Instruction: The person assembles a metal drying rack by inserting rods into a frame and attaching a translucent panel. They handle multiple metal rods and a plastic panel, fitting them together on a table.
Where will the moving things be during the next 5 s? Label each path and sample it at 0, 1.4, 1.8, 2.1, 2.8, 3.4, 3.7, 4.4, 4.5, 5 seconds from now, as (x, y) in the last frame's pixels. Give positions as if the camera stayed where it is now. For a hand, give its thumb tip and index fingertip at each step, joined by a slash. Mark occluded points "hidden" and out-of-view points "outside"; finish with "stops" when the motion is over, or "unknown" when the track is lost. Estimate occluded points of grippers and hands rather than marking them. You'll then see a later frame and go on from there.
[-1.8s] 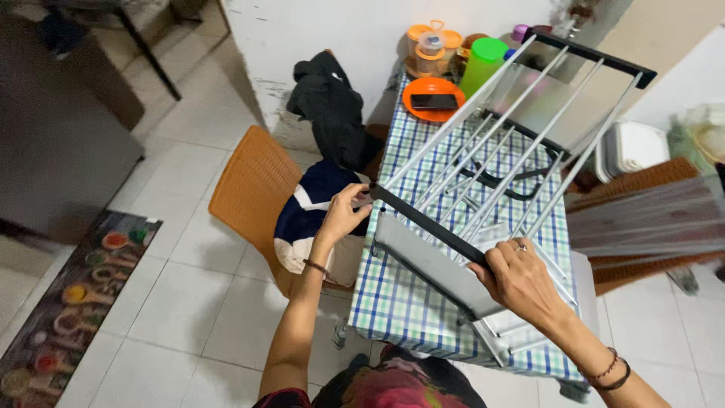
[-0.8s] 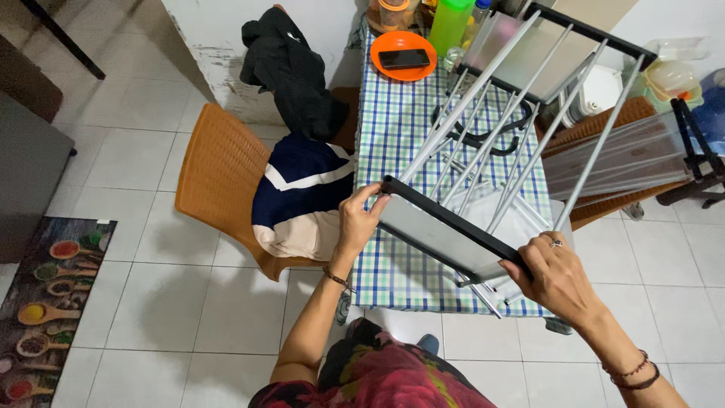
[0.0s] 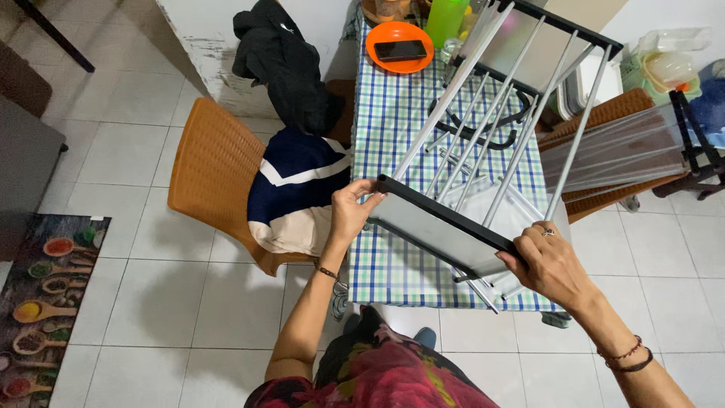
metal rack frame with black ends and translucent sides: (496, 142) (487, 134) (504, 151) (517, 157) (550, 165) (533, 166) (536, 166) (528, 164) (519, 163) (514, 158)
left hand: (384, 193)/(381, 185) (394, 169)/(382, 188) (452, 211)/(452, 183) (515, 263)/(512, 248) (524, 263)/(530, 248) (559, 283)/(578, 271) (555, 286)/(563, 276) (584, 289)/(605, 253) (586, 290)/(607, 252) (598, 294)/(628, 249)
right hand: (500, 256)/(522, 252) (498, 256)/(520, 253) (504, 260)/(525, 251) (514, 270)/(530, 255) (529, 284)/(542, 279) (526, 280)/(539, 273) (527, 281)/(537, 277) (517, 280)/(530, 277) (516, 281)/(529, 275) (530, 284)/(547, 271)

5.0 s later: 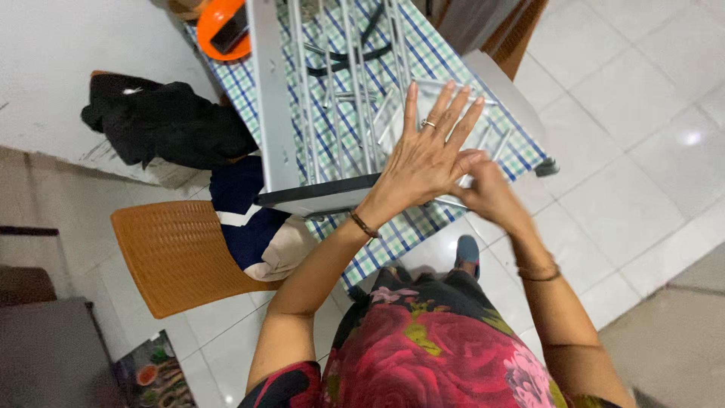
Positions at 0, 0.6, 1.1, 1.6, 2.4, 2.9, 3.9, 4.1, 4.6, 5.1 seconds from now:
metal rack frame with black ends and translucent sides: (334, 91) (323, 90) (297, 92) (291, 102) (289, 84) (341, 61) (352, 55) (352, 38) outside (416, 46)
left hand: (483, 160)/(479, 100) (347, 154)/(346, 81) (316, 184)/(313, 158) (270, 130)/(249, 94) (247, 163)/(225, 131) (372, 157)/(342, 133) (380, 168)/(317, 186) (358, 173)/(290, 173) (255, 141)/(250, 94) (239, 104)/(242, 67)
right hand: (440, 184)/(447, 161) (363, 131)/(359, 90) (338, 142)/(326, 107) (203, 197)/(200, 175) (232, 174)/(226, 158) outside (390, 31)/(388, 43) (404, 24)/(405, 29) (473, 66)/(471, 65) (456, 127)/(457, 121)

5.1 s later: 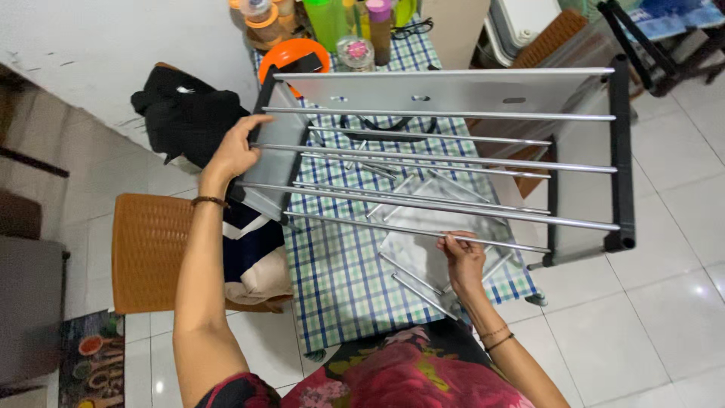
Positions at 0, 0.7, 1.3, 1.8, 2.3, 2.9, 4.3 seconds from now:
metal rack frame with black ends and translucent sides: (436, 159) (390, 155) (354, 156) (349, 160) (381, 169) (413, 190) (405, 190)
left hand: (256, 148)/(271, 118) (370, 193)/(352, 181) (319, 192)/(302, 181) (330, 226)/(314, 189) (387, 217)/(381, 217) (400, 205)/(387, 199) (466, 285)/(460, 281)
right hand: (449, 239)/(452, 234) (399, 249)/(400, 245) (362, 248)/(355, 248) outside/(435, 397) (510, 176)/(521, 177) (487, 225)/(500, 211) (401, 276)/(393, 222)

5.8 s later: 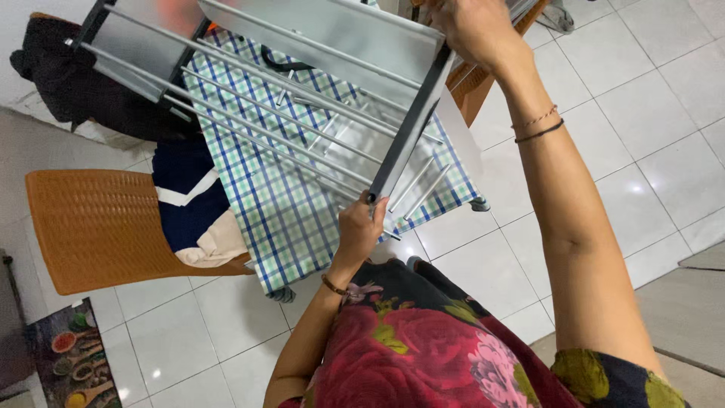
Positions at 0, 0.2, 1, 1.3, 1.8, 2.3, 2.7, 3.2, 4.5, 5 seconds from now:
metal rack frame with black ends and translucent sides: (272, 91) (272, 75) (276, 89) (278, 80) (277, 84) (279, 83) (283, 83) (294, 81) (301, 81) (300, 84)
left hand: (385, 199)/(378, 199) (386, 206)/(372, 207) (465, 44)/(447, 53) (454, 44)/(438, 54) (455, 50)/(442, 53) (455, 53)/(441, 57) (454, 51)/(440, 55) (460, 43)/(465, 19) (492, 28)/(462, 4) (496, 46)/(471, 14)
right hand: (443, 13)/(439, 12) (431, 15)/(431, 14) (444, 78)/(441, 79) (445, 76)/(440, 76) (446, 80)/(442, 79) (443, 82)/(443, 80) (448, 78)/(447, 76) (452, 73)/(449, 74) (453, 86)/(452, 71) (449, 94)/(446, 81)

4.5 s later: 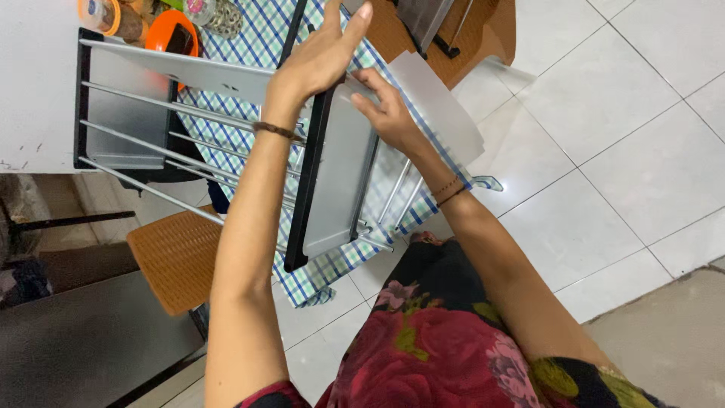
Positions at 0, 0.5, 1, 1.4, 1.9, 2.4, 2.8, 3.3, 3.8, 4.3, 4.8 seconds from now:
metal rack frame with black ends and translucent sides: (215, 136) (216, 138) (219, 139) (215, 162) (201, 171) (200, 155) (227, 145) (240, 142) (217, 150) (200, 157) (182, 196)
translucent plastic panel with metal edge rods: (383, 181) (383, 181) (383, 181) (383, 181) (383, 181) (383, 181) (383, 181) (383, 181) (383, 181) (361, 157) (375, 166)
left hand: (363, 21)/outside (380, 35)/outside (379, 15)/outside (325, 85)/(272, 46) (235, 221)/(167, 237) (243, 234)/(175, 216) (244, 225)/(190, 218) (339, 248)/(324, 240) (335, 243)/(329, 243) (337, 238)/(328, 236) (334, 250)/(316, 249)
right hand: (350, 97)/(349, 76) (355, 101)/(351, 85) (356, 103)/(351, 80) (381, 119)/(385, 90) (292, 89)/(294, 74) (311, 95)/(314, 94) (362, 100)/(364, 86) (377, 222)/(369, 215) (388, 216)/(382, 213) (384, 210)/(378, 206) (397, 188)/(383, 185)

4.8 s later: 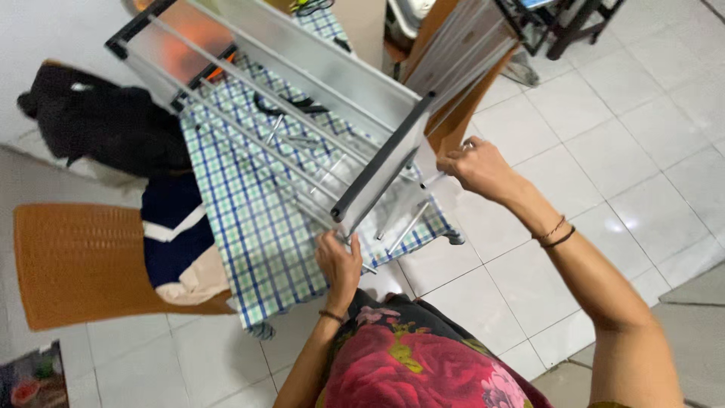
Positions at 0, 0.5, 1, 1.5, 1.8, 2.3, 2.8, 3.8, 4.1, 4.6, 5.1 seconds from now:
translucent plastic panel with metal edge rods: (397, 181) (479, 177) (457, 163) (430, 83) (332, 1) (183, 58) outside (161, 72) (192, 37) (213, 38) outside
left hand: (354, 235)/(337, 232) (470, 174)/(456, 155) (466, 149)/(466, 146) (444, 71)/(438, 60) outside (206, 32)/outside (212, 88)/(193, 93) (7, 70)/outside outside outside (157, 101)/(99, 106)
right hand: (456, 170)/(445, 167) (473, 167)/(459, 141) (519, 164)/(497, 146) (511, 104)/(494, 85) outside outside outside (225, 30)/outside (266, 73)/(279, 31) outside outside

